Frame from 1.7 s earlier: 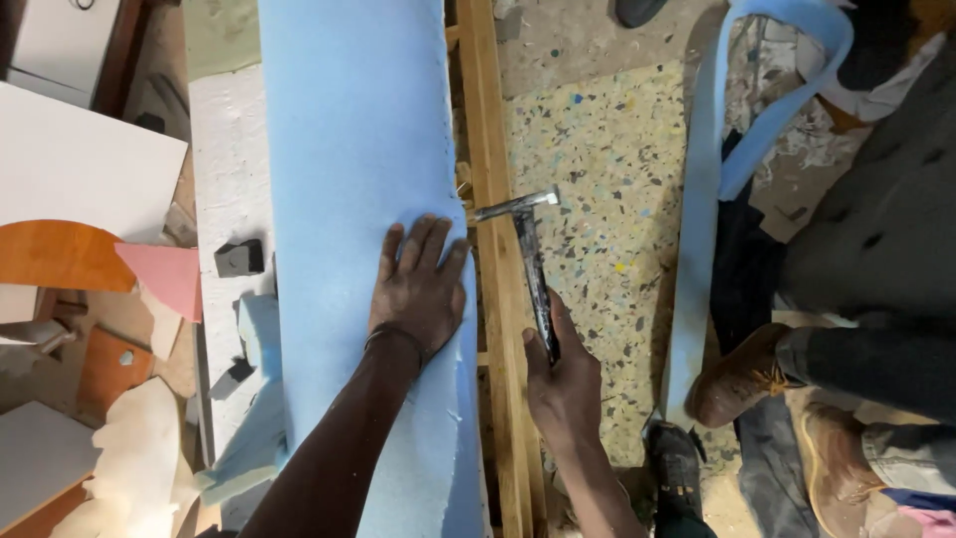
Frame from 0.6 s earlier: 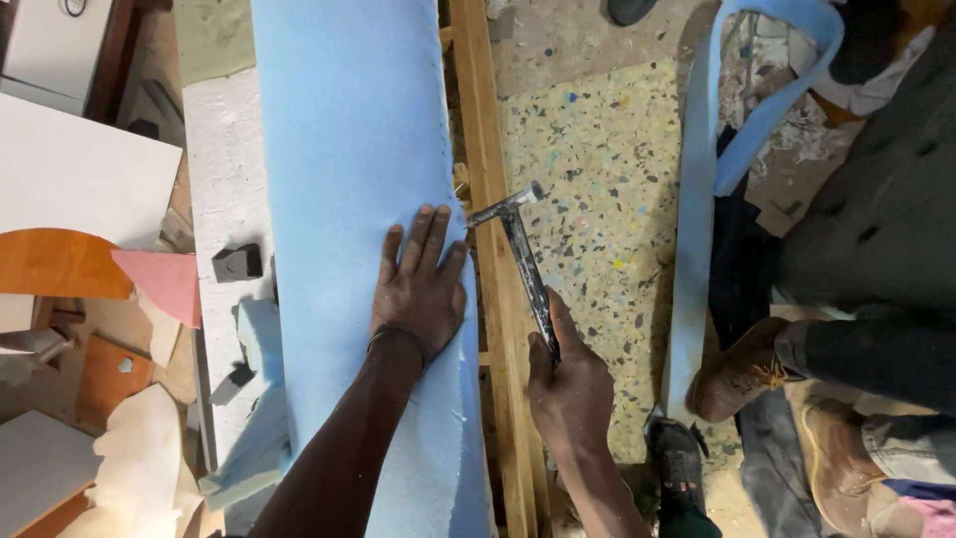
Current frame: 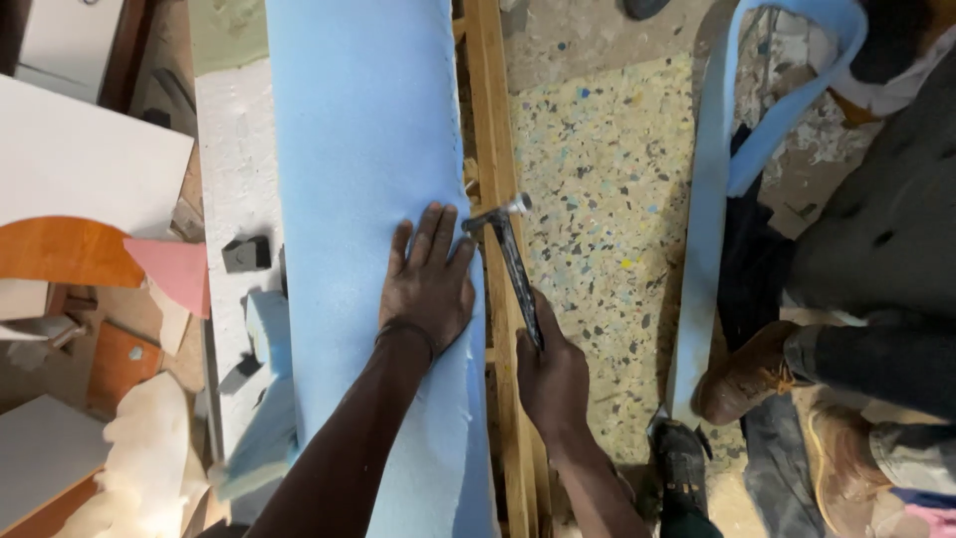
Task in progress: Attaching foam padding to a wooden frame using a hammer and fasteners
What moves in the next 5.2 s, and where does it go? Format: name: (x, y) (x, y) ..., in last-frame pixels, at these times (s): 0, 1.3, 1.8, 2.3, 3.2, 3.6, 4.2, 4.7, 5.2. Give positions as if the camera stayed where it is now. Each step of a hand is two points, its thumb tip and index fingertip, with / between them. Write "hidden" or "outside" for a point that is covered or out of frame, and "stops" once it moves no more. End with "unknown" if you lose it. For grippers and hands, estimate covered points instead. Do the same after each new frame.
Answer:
metal hammer with black handle: (512, 266) (591, 221) (597, 315) (609, 343) (506, 262) (598, 248) (536, 247) (494, 234) (484, 224)
left hand: (466, 274)/(470, 237) (467, 275)/(468, 245) (466, 281)/(474, 244) (464, 275)/(471, 248) (463, 279)/(468, 247) (463, 279)/(467, 249) (463, 279)/(468, 249) (473, 283)/(471, 264) (477, 328)/(480, 277)
right hand: (524, 334)/(536, 290) (576, 311)/(610, 271) (605, 439)/(566, 374) (601, 368)/(613, 305) (528, 337)/(540, 290) (568, 336)/(614, 293) (504, 331)/(519, 310) (472, 294)/(486, 292) (477, 289)/(472, 288)

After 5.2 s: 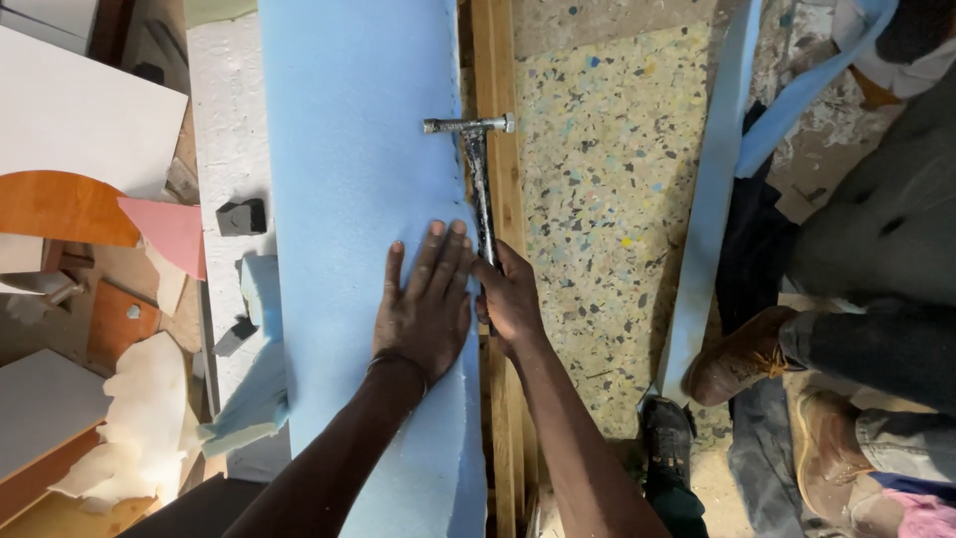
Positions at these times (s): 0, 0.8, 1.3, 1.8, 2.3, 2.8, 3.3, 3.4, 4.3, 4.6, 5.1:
metal hammer with black handle: (480, 187) (588, 352) (549, 290) (524, 252) (564, 245) (520, 263) (539, 244) (523, 252) (516, 267) (603, 233) (564, 304)
right hand: (470, 254)/(464, 253) (593, 448)/(538, 368) unknown

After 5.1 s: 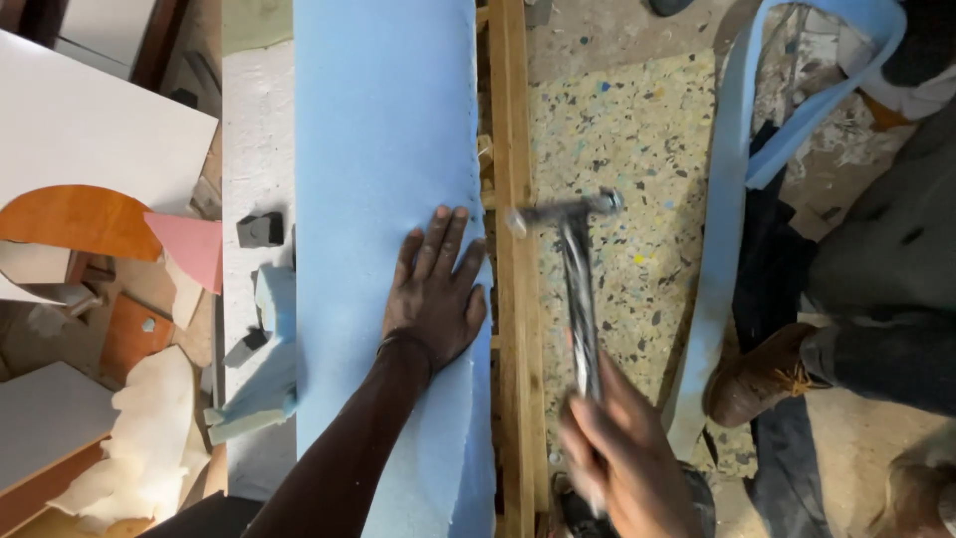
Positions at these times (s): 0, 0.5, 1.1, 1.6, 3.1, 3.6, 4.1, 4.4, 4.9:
metal hammer with black handle: (578, 291) (664, 483) (531, 269) (519, 276) (616, 288) (655, 390) (677, 446) (570, 195) (518, 194)
left hand: (479, 293)/(480, 241) (479, 284)/(486, 253) (478, 288)/(477, 258) (479, 286)/(478, 259) (478, 288)/(478, 254) (482, 281)/(481, 253) (482, 281)/(481, 252) (487, 276)/(484, 250) (474, 298)/(480, 279)
right hand: (584, 404)/(589, 341) (632, 412)/(579, 415) (548, 351)/(562, 299) (533, 348)/(546, 296) (599, 398)/(566, 428) unknown

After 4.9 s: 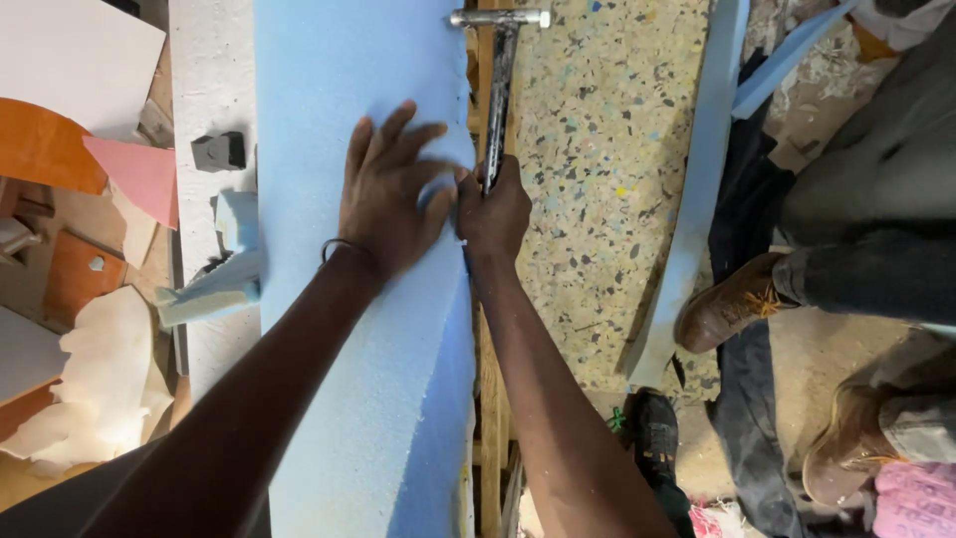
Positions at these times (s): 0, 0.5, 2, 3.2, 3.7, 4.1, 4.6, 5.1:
metal hammer with black handle: (500, 82) (512, 96) (528, 177) (503, 186) (540, 207) (531, 205) (520, 202) (522, 204)
left hand: (451, 191)/(457, 171) (457, 204)/(463, 159) (455, 207)/(469, 163) (457, 216)/(463, 164) (456, 219)/(464, 164) (456, 199)/(470, 176) (457, 208)/(462, 180) (458, 207)/(463, 181)
right hand: (465, 168)/(483, 178) (468, 171)/(486, 178) (535, 257)/(558, 210) (515, 258)/(540, 216) (534, 287)/(534, 248) unknown

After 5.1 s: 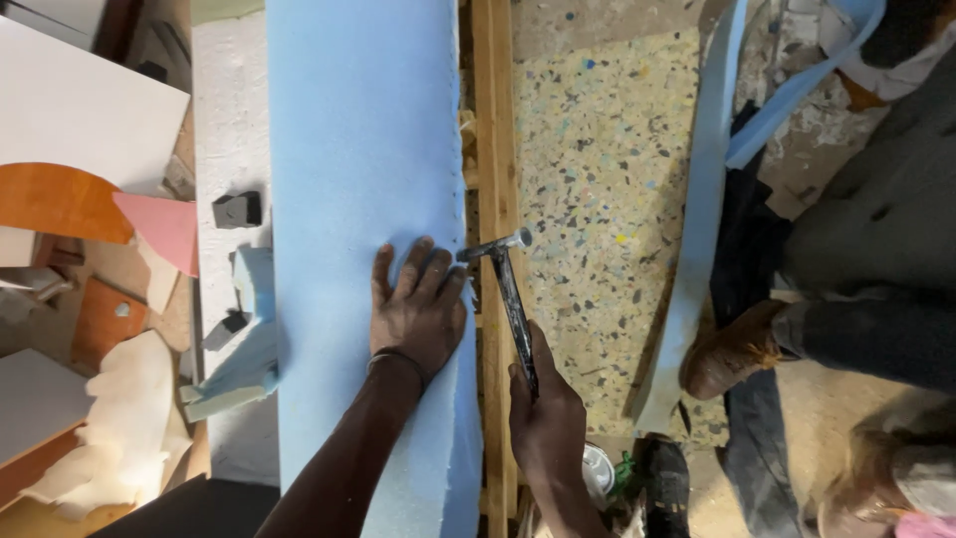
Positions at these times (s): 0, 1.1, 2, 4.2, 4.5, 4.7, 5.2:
metal hammer with black handle: (511, 299) (531, 268) (495, 280) hidden (561, 346) (526, 325) (507, 325)
left hand: (451, 302)/(455, 277) (445, 303)/(451, 278) (454, 327)/(454, 297) (454, 341)/(461, 309) (451, 339)/(458, 314) stops
right hand: (514, 373)/(532, 327) (473, 350)/(493, 333) (462, 358)/(472, 345) unknown

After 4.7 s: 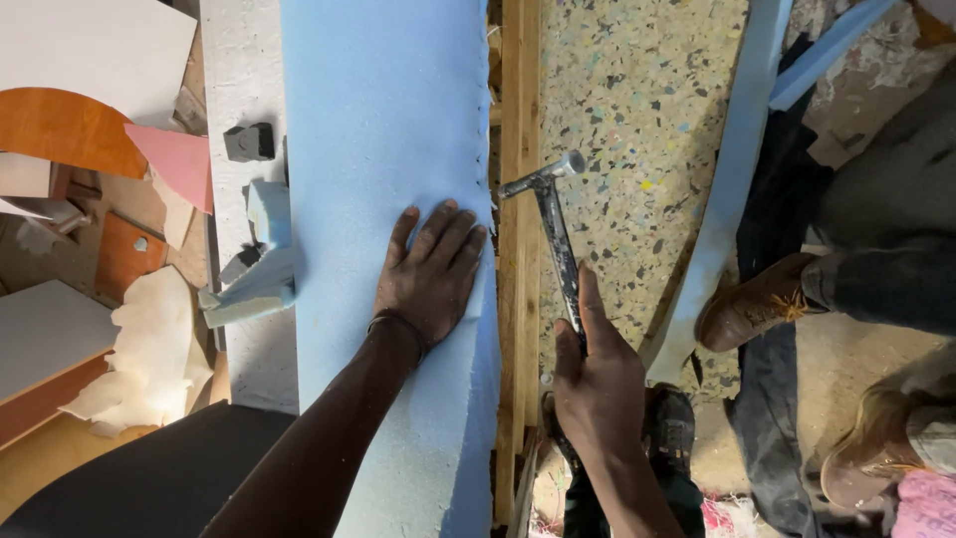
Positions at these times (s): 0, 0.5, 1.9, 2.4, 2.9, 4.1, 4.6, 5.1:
metal hammer with black handle: (557, 239) (537, 241) hidden hidden (619, 411) (560, 262) (585, 250) (459, 253)
left hand: (474, 253)/(482, 232) (474, 258)/(481, 231) (471, 262)/(481, 227) (471, 259)/(473, 244) (483, 266)/(475, 243) stops

